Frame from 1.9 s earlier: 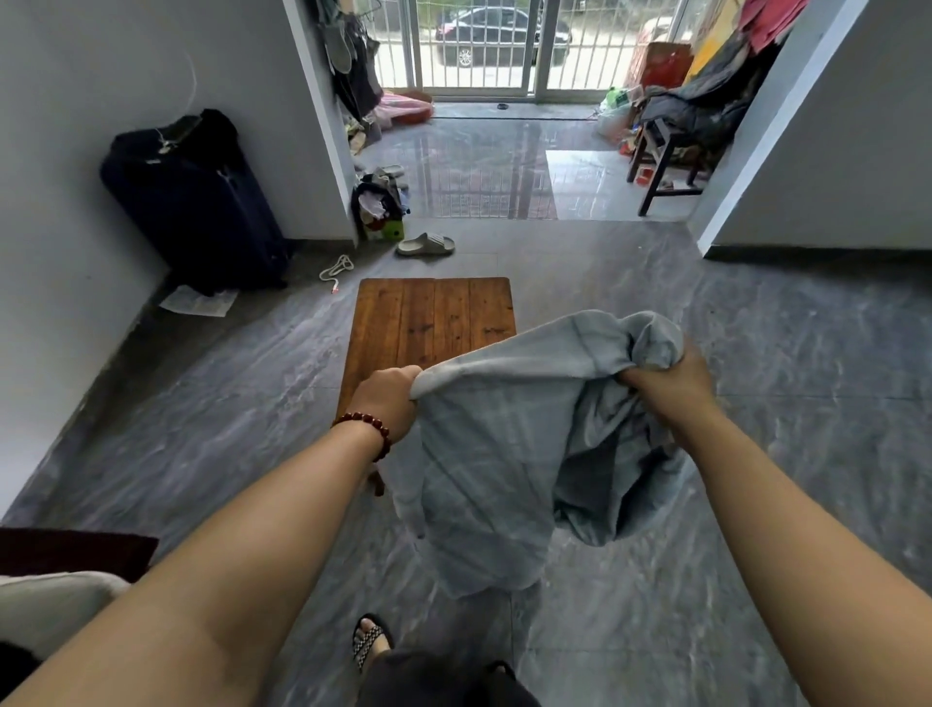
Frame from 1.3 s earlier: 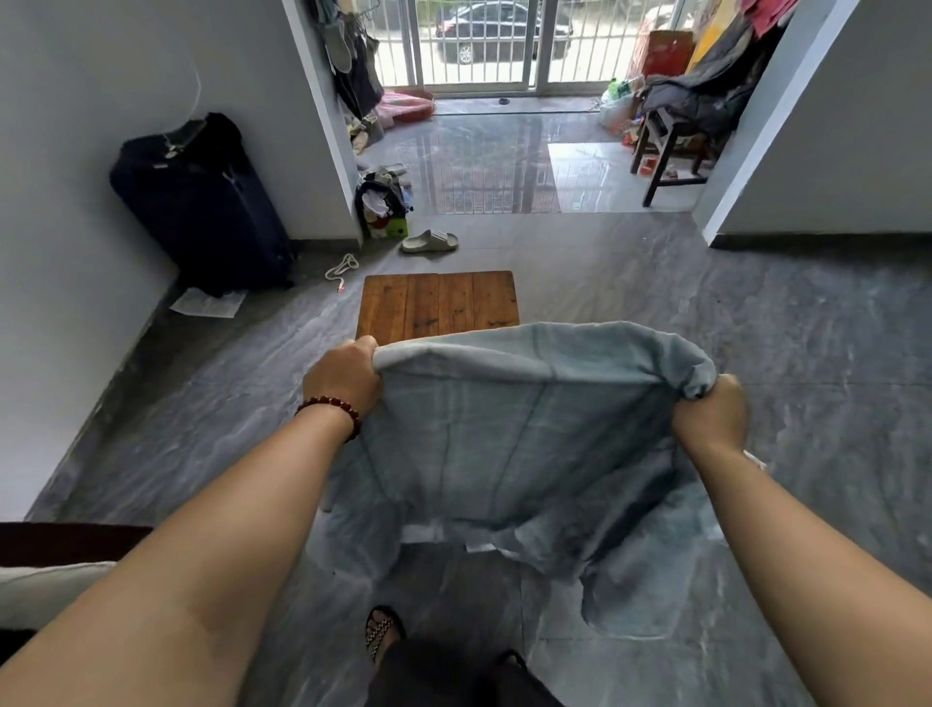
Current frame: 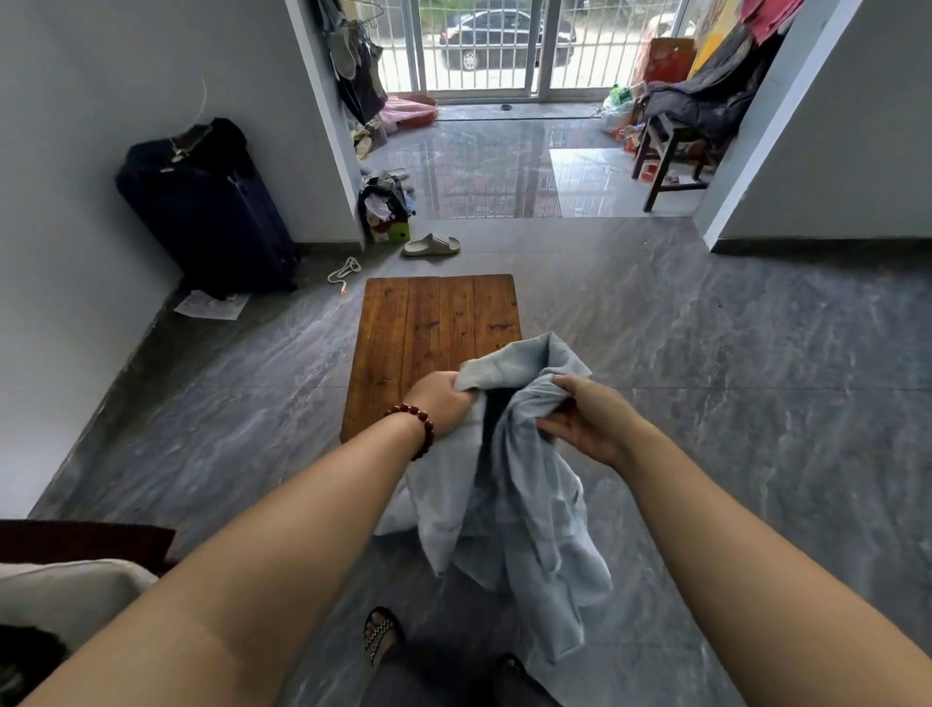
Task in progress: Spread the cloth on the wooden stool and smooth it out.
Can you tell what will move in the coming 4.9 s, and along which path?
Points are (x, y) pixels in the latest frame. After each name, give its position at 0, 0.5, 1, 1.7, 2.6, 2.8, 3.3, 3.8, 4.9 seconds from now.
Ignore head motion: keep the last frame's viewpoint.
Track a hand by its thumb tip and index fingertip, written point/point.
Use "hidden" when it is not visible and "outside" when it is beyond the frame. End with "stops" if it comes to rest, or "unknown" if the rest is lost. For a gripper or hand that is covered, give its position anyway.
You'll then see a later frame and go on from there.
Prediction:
pale blue plaid cloth: (502, 481) (484, 474) (461, 483) (511, 419) (541, 420) (534, 419) (497, 435) (467, 463) (415, 503)
left hand: (473, 387)/(477, 401) (454, 370)/(464, 358) (475, 374)/(496, 375) (413, 333)/(421, 311) (436, 322)/(462, 285) (412, 312)/(434, 281) (430, 329)/(446, 322) (439, 348)/(456, 337) (251, 376)/(266, 374)
right hand: (550, 379)/(538, 377) (517, 344)/(512, 345) (496, 380)/(493, 327) (559, 305)/(555, 303) (584, 349)/(600, 339) (602, 365)/(617, 342) (629, 348)/(617, 323) (522, 356)/(529, 388) (528, 420)/(527, 412)

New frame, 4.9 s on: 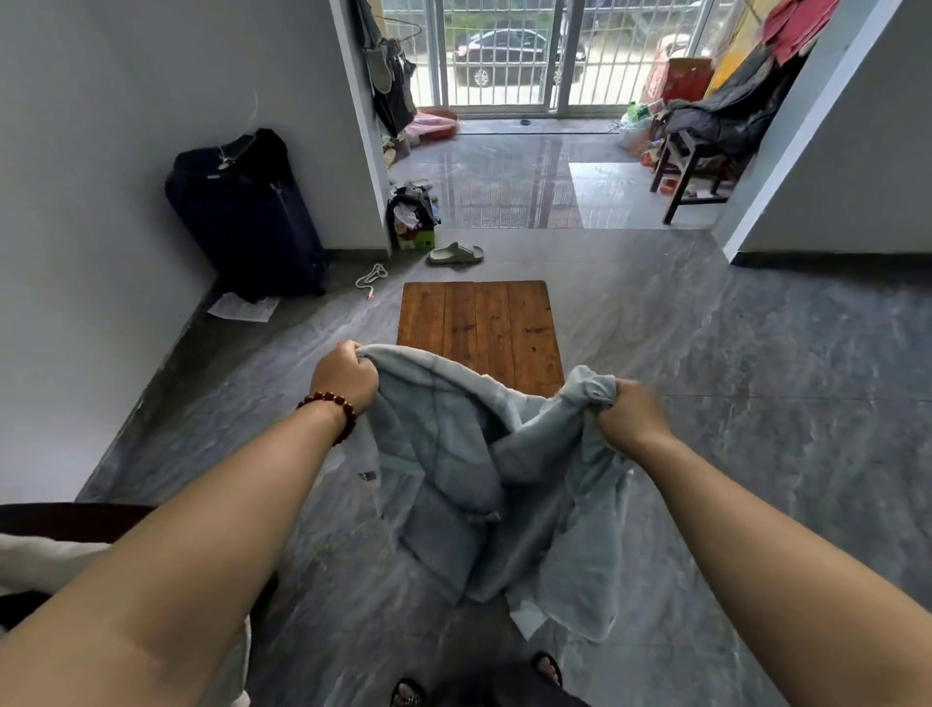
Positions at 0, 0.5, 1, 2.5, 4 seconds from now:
pale blue plaid cloth: (502, 481) (499, 458) (470, 490) (484, 491) (605, 426)
left hand: (356, 359)/(363, 359) (365, 390)/(365, 393) (429, 373)/(441, 375) (486, 447)/(482, 382) (524, 379)/(520, 381)
right hand: (604, 407)/(600, 401) (665, 375)/(661, 364) (496, 427)/(495, 389) (525, 367)/(509, 350) (679, 257)/(673, 249)

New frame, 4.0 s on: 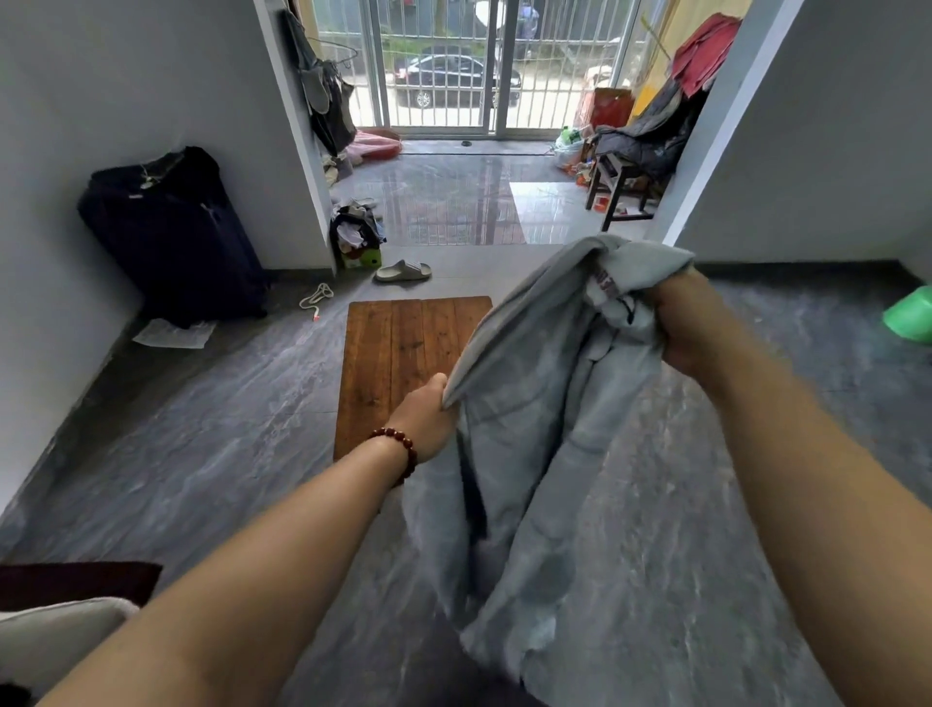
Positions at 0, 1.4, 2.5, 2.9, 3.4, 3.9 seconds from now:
pale blue plaid cloth: (539, 437) (527, 444) (586, 697) outside outside (550, 506)
left hand: (463, 396)/(460, 398) (370, 389)/(362, 379) (256, 616)/(242, 581) outside (89, 602)/(119, 567) (228, 344)/(233, 324)
right hand: (589, 277)/(585, 269) (643, 383)/(665, 364) outside outside/(869, 690) outside (795, 345)/(793, 335)

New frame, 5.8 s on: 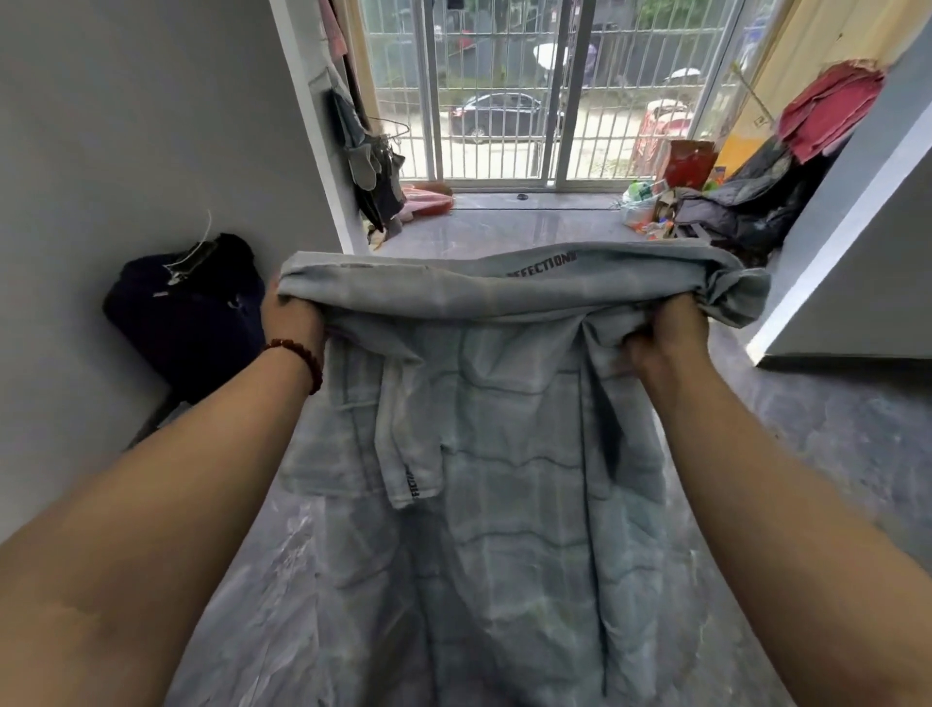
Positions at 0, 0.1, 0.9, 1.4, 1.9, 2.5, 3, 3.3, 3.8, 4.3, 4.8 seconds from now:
pale blue plaid cloth: (488, 459) (494, 440) (469, 530) (467, 548) (467, 553) (468, 580) (468, 587) (456, 530) (462, 537) (471, 544) (476, 565)
left hand: (301, 281)/(317, 271) (309, 271)/(328, 266) (410, 523)/(410, 506) (453, 547)/(432, 562) (430, 544)/(435, 521) (422, 516)/(421, 501) (405, 531)/(412, 525) (393, 451)/(399, 436) (455, 579)/(435, 547) (395, 550)/(399, 545) (381, 623)/(386, 618)
right hand: (647, 264)/(655, 258) (637, 245)/(643, 238) (509, 523)/(508, 502) (514, 561)/(504, 557) (499, 515)/(498, 470) (502, 498)/(499, 476) (522, 518)/(518, 513) (518, 437)/(522, 424) (471, 570)/(488, 545) (548, 526)/(540, 525) (569, 606)/(592, 628)

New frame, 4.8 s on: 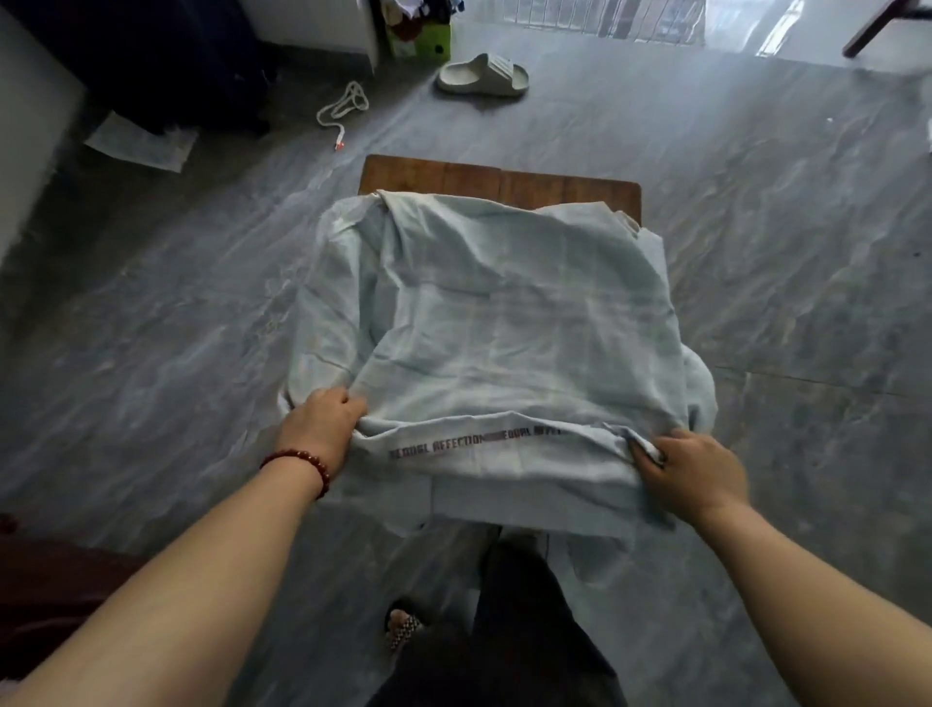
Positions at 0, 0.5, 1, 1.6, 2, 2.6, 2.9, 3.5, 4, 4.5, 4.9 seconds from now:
pale blue plaid cloth: (495, 364) (487, 375) (498, 386) (500, 359) (496, 339) (505, 278) (505, 278) (505, 278) (504, 287) (483, 308) (470, 313)
left hand: (347, 421)/(356, 415) (349, 513)/(386, 461) (454, 373)/(462, 343) (424, 257)/(451, 210) (403, 221)/(416, 226) (467, 247)/(463, 204) (416, 232)/(378, 200) (374, 271)/(341, 247) (385, 330)/(338, 311) (369, 339)/(362, 351) (375, 352)/(380, 342)
right hand: (629, 437)/(654, 466) (562, 472)/(578, 469) (537, 351)/(540, 351) (556, 270)/(560, 216) (570, 242)/(571, 249) (518, 230)/(529, 205) (540, 230)/(557, 206) (438, 299)/(455, 281) (378, 325)/(409, 336) (447, 310)/(442, 319) (386, 321)/(413, 313)

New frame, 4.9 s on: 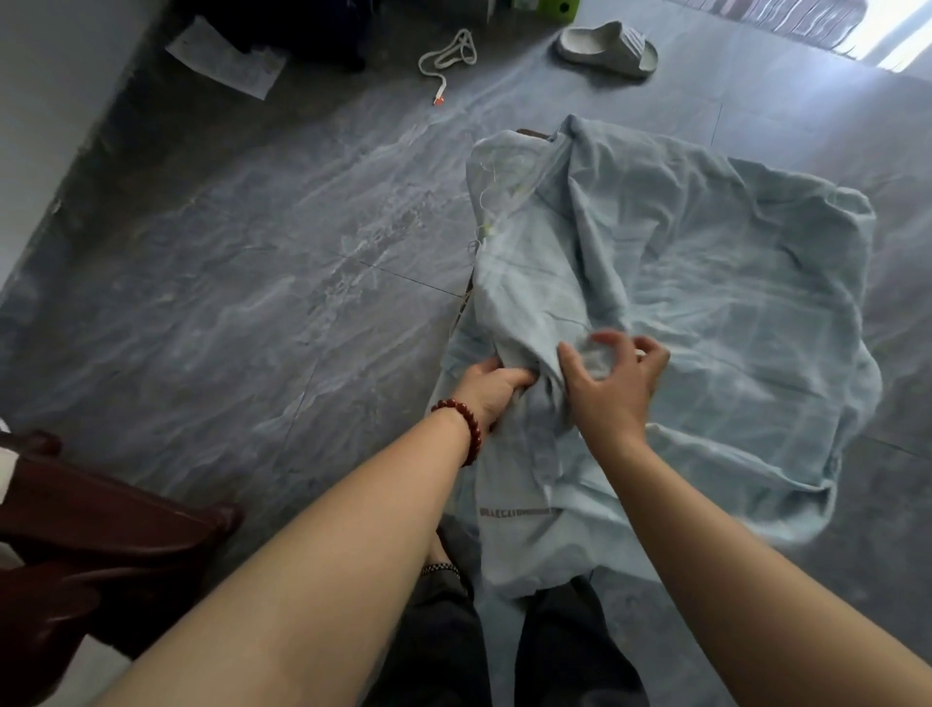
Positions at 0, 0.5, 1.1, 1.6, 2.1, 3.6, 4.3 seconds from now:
pale blue plaid cloth: (663, 350) (645, 341) (629, 339) (616, 373) (647, 390) (653, 374) (663, 374)
left hand: (547, 374)/(540, 358) (492, 326)/(481, 343) (387, 377)/(387, 375) (360, 440)/(348, 432) (468, 469)/(458, 502) (449, 414)/(433, 397) (538, 202)/(539, 198)
right hand: (563, 341)/(590, 336) (508, 343)/(494, 345) (544, 424)/(538, 412) (558, 489)/(549, 475) (555, 588)/(563, 545) (553, 445)/(568, 417) (594, 241)/(600, 231)

